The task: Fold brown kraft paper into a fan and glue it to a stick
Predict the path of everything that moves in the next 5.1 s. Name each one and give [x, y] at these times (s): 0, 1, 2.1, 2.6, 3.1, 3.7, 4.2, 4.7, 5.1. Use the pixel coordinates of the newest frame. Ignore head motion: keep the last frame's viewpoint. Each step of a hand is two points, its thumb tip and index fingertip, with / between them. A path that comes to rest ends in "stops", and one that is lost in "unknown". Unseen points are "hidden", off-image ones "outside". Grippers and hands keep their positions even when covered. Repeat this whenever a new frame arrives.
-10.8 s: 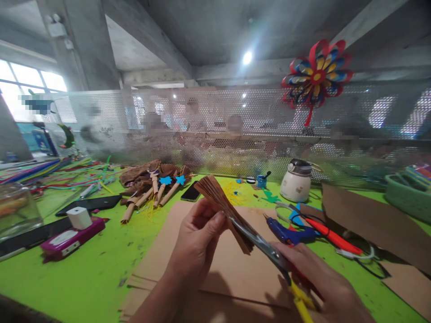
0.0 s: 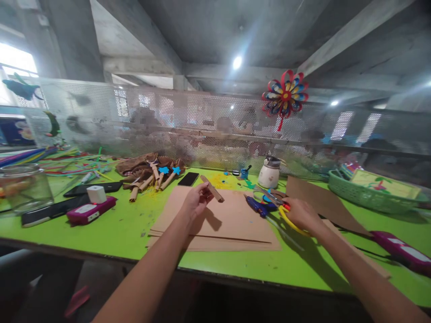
folded brown kraft paper: hidden [213, 191] [220, 200] [220, 200] [223, 197] [222, 198] [227, 201] [223, 203] [228, 212]
scissors with red and yellow handles: [281, 207] [294, 214] [308, 234] stops
right hand: [283, 211]/[281, 204] [293, 221]/[287, 209] [252, 191]/[256, 196] [250, 189]/[251, 193] unknown

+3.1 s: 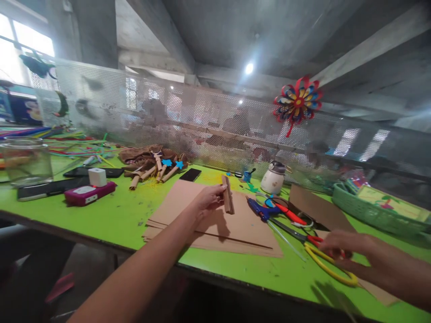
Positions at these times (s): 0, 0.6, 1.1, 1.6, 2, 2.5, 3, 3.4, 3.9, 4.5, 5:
folded brown kraft paper: [228, 195] [227, 195] [232, 199] [227, 200] [232, 210] [233, 211] [236, 213] [234, 216] [232, 213] [239, 192] [232, 195]
left hand: [227, 189]/[228, 189] [227, 188]/[228, 184] [233, 192]/[241, 201] [238, 196]/[236, 198] [244, 209]/[247, 212] [242, 208]/[249, 215] [242, 215]/[248, 221] [243, 220]/[246, 224] [238, 214]/[241, 212] [226, 182]/[233, 190] [238, 199]/[236, 195]

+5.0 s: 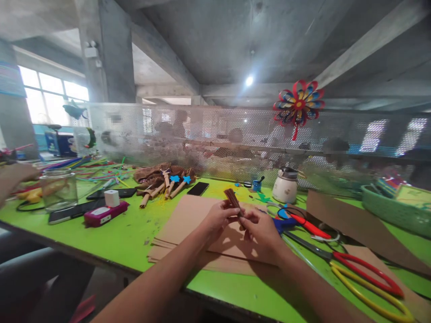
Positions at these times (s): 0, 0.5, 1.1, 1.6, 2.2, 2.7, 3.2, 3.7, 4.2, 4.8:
folded brown kraft paper: [236, 207] [237, 209] [240, 213] [245, 218] [243, 216] [235, 200] [224, 196] [216, 197] stops
left hand: [241, 211]/[240, 207] [240, 210]/[242, 212] [245, 214]/[247, 213] [249, 225]/[254, 223] [247, 219]/[251, 223] [234, 203]/[238, 208] [225, 199]/[227, 204] [219, 198]/[220, 198] [213, 195]/[216, 194] [214, 196]/[218, 196]
right hand: [238, 217]/[243, 222] [238, 217]/[241, 222] [243, 212]/[244, 213] [252, 204]/[253, 216] [250, 204]/[252, 216] [238, 188]/[239, 199] [225, 185]/[228, 196] [233, 179]/[235, 187] [231, 185]/[232, 183] [235, 191]/[237, 190]

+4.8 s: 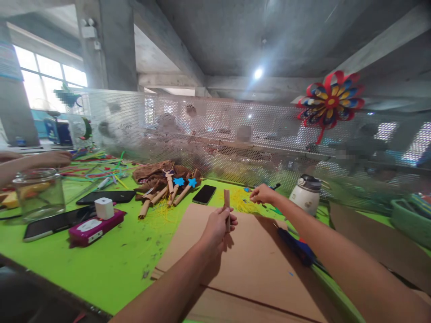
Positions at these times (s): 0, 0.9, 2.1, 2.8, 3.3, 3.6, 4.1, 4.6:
folded brown kraft paper: [227, 210] [234, 184] [155, 222] [225, 192] [220, 194] [207, 197] [204, 214] [262, 260]
thin yellow string: hidden hidden hidden [204, 245] [204, 244] [215, 243] [222, 309] hidden
left hand: [229, 210]/[233, 210] [236, 183]/[241, 183] [163, 224]/[171, 219] [229, 195]/[231, 195] [227, 193]/[229, 195] [212, 200]/[215, 201] [211, 227]/[222, 224] [277, 282]/[310, 302]
right hand: [249, 201]/[251, 200] [247, 185]/[243, 179] [250, 185]/[250, 183] [244, 187]/[245, 195] [238, 185]/[241, 194] [245, 191]/[245, 189] [253, 202]/[247, 195] outside

